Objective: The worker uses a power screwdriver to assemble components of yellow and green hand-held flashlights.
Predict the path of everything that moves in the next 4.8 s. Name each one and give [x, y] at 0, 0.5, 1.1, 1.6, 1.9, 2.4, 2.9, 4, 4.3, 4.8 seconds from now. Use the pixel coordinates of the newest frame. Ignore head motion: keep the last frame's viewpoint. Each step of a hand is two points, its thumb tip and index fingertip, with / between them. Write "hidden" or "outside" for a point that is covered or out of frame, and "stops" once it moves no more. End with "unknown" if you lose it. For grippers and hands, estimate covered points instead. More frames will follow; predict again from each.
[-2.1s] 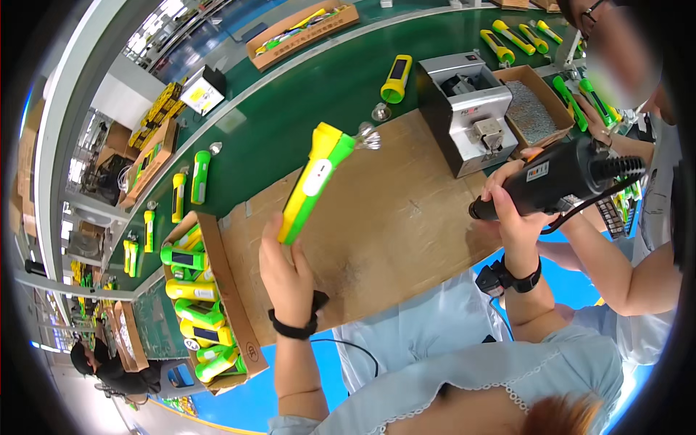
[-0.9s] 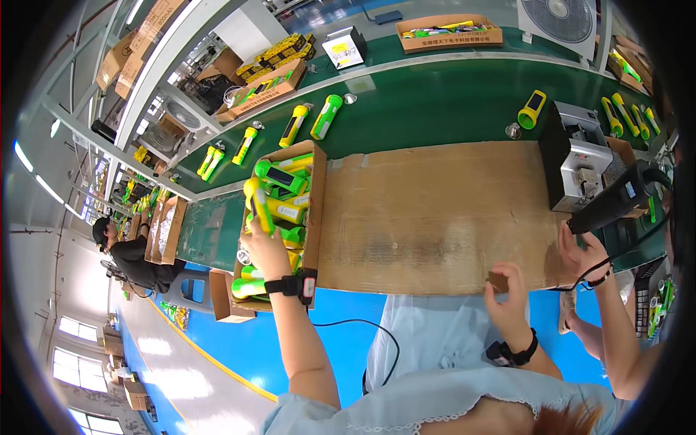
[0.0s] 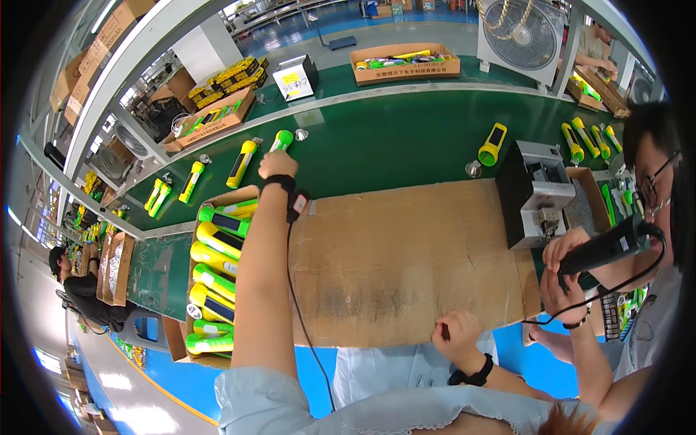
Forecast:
black power screwdriver: [604, 247] [604, 247] [604, 247] [604, 247] [604, 247] [604, 247] [604, 247] [616, 228] [600, 206] [602, 203]
yellow and green flashlight: [278, 146] [259, 151] [353, 159] [394, 257] [414, 265] [407, 266] [422, 302] [459, 312] stops
yellow and green flashlight: [241, 163] [246, 154] [323, 160] [352, 262] [364, 272] stops
left hand: [283, 163]/[278, 162] [254, 175]/[235, 172] [350, 181]/[333, 178] [388, 286]/[367, 264] [401, 288]/[392, 262] [399, 286]/[391, 264] [427, 332]/[423, 298] [439, 326]/[442, 301] stops
right hand: [440, 325]/[441, 322] [444, 336]/[446, 333] [445, 326]/[446, 323] [439, 318]/[440, 316] [444, 321]/[445, 319] [443, 317]/[444, 316] [450, 324]/[455, 317] [595, 207]/[609, 183] [586, 186]/[599, 168] [589, 183]/[600, 166]

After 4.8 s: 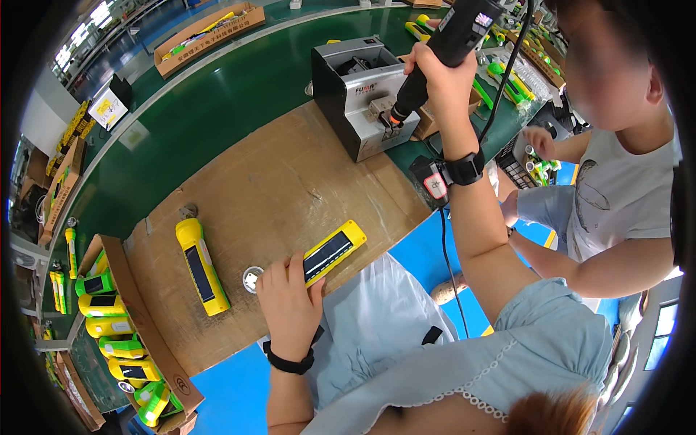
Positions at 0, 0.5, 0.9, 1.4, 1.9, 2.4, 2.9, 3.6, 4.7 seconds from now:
black power screwdriver: [444, 54] [471, 145] [471, 63] [424, 92] [452, 108] [420, 148] [410, 139] [364, 128] [451, 98]
right hand: [419, 45]/[430, 24] [439, 135]/[453, 92] [445, 43]/[467, 38] [414, 67]/[423, 55] [438, 95]/[438, 62] [435, 154]/[411, 84] [394, 149]/[389, 91] [339, 166]/[335, 124] [425, 92]/[432, 56]

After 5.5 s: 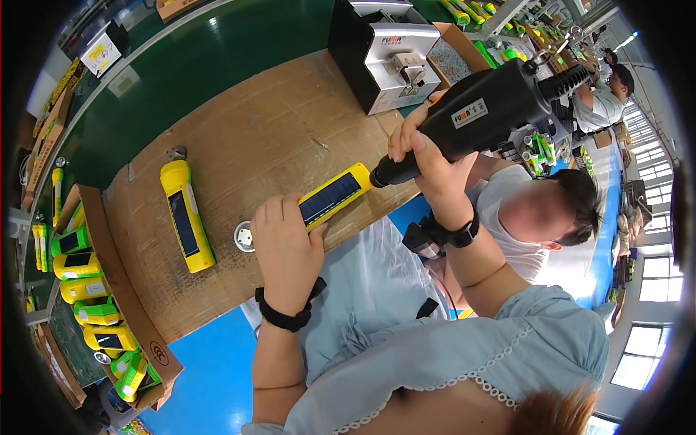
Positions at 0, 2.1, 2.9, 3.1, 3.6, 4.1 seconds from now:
black power screwdriver: [468, 122] [472, 94] [342, 100] [328, 105] [449, 100] [477, 23]
yellow and green flashlight: [326, 199] [326, 206] [320, 213] [318, 212] [321, 208] [330, 199]
left hand: [318, 226]/[301, 199] [314, 228]/[295, 209] [314, 225]/[297, 206] [314, 224]/[294, 204] stops
right hand: [410, 135]/[428, 93] [432, 88]/[433, 34] [284, 152]/[283, 83] [274, 160]/[264, 101] [404, 103]/[414, 36] [453, 5]/outside

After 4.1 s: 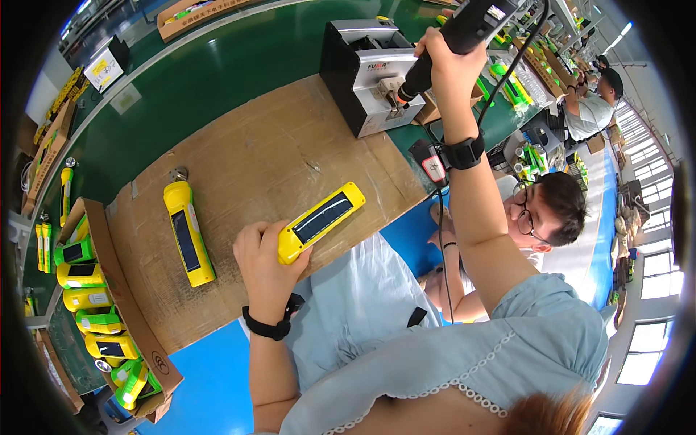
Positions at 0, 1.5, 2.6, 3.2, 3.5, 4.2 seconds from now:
black power screwdriver: [455, 46] [362, 173] [500, 131] [451, 44] [468, 101] [422, 116]
yellow and green flashlight: [320, 221] [294, 239] [293, 45] stops
yellow and green flashlight: [188, 233] [188, 233] [188, 233] [252, 249] [291, 230] [304, 228]
left hand: [303, 249]/[284, 228] [306, 245]/[289, 223] [253, 175]/[223, 156] [312, 272]/[289, 237] [337, 226]/[317, 192] [288, 258]/[273, 230]
right hand: [431, 30]/[444, 12] [296, 223]/[302, 169] [449, 119]/[483, 98] [421, 43]/[443, 33] [428, 107]/[436, 70] [372, 142]/[385, 84]

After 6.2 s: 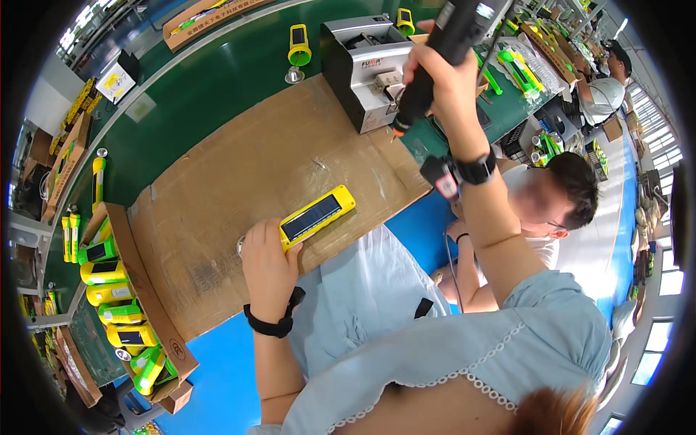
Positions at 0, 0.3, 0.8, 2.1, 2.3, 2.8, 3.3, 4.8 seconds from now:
black power screwdriver: [444, 54] [473, 144] [439, 146] [443, 63] [418, 112] [339, 124] [330, 140] [473, 156]
yellow and green flashlight: [309, 219] [310, 218] [310, 219] [323, 215] [325, 220] [324, 220] [321, 225] [339, 207]
left hand: [297, 243]/[281, 222] [298, 243]/[282, 221] [300, 244]/[284, 222] [313, 240]/[296, 222] [322, 237]/[304, 220] [322, 234]/[304, 218] [320, 235]/[300, 218] [332, 234]/[315, 213]
right hand: [420, 51]/[426, 27] [411, 156]/[421, 131] [375, 167]/[384, 142] [401, 65]/[405, 34] [344, 150]/[346, 84] [275, 181]/[274, 126] [283, 192]/[278, 139] [399, 181]/[417, 109]

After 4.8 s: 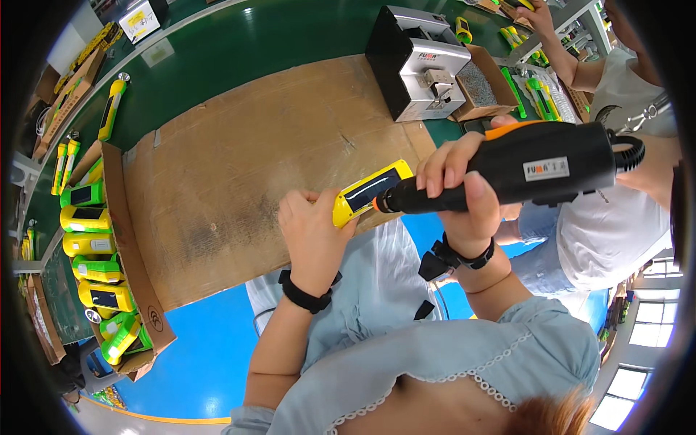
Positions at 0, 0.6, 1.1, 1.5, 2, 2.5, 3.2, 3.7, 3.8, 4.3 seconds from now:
black power screwdriver: [511, 169] [470, 186] [462, 172] [509, 131] [489, 158] [466, 146] [500, 152] hidden hidden hidden
yellow and green flashlight: [370, 190] [366, 190] [362, 197] [363, 196] [311, 182] [313, 37] [321, 27] stops
yellow and green flashlight: [112, 109] [112, 109] [112, 109] [112, 109] [112, 109] [112, 109] [121, 94] [108, 114] [105, 107] [98, 119]
left hand: [349, 218]/[338, 193] [349, 217]/[340, 195] [351, 217]/[340, 196] [345, 220]/[330, 189] [282, 217]/[263, 190] [314, 60]/[290, 48] [123, 119]/[112, 125] [108, 135]/[87, 136] [109, 130]/[85, 132] [104, 138]/[87, 146]
right hand: [467, 173]/[491, 112] [404, 198]/[409, 188] [388, 198]/[410, 147] [470, 147]/[480, 105] [454, 160]/[480, 130] [402, 172]/[427, 137] [412, 198]/[410, 187] [387, 187]/[382, 178] [388, 188]/[383, 180] [390, 194]/[384, 188]

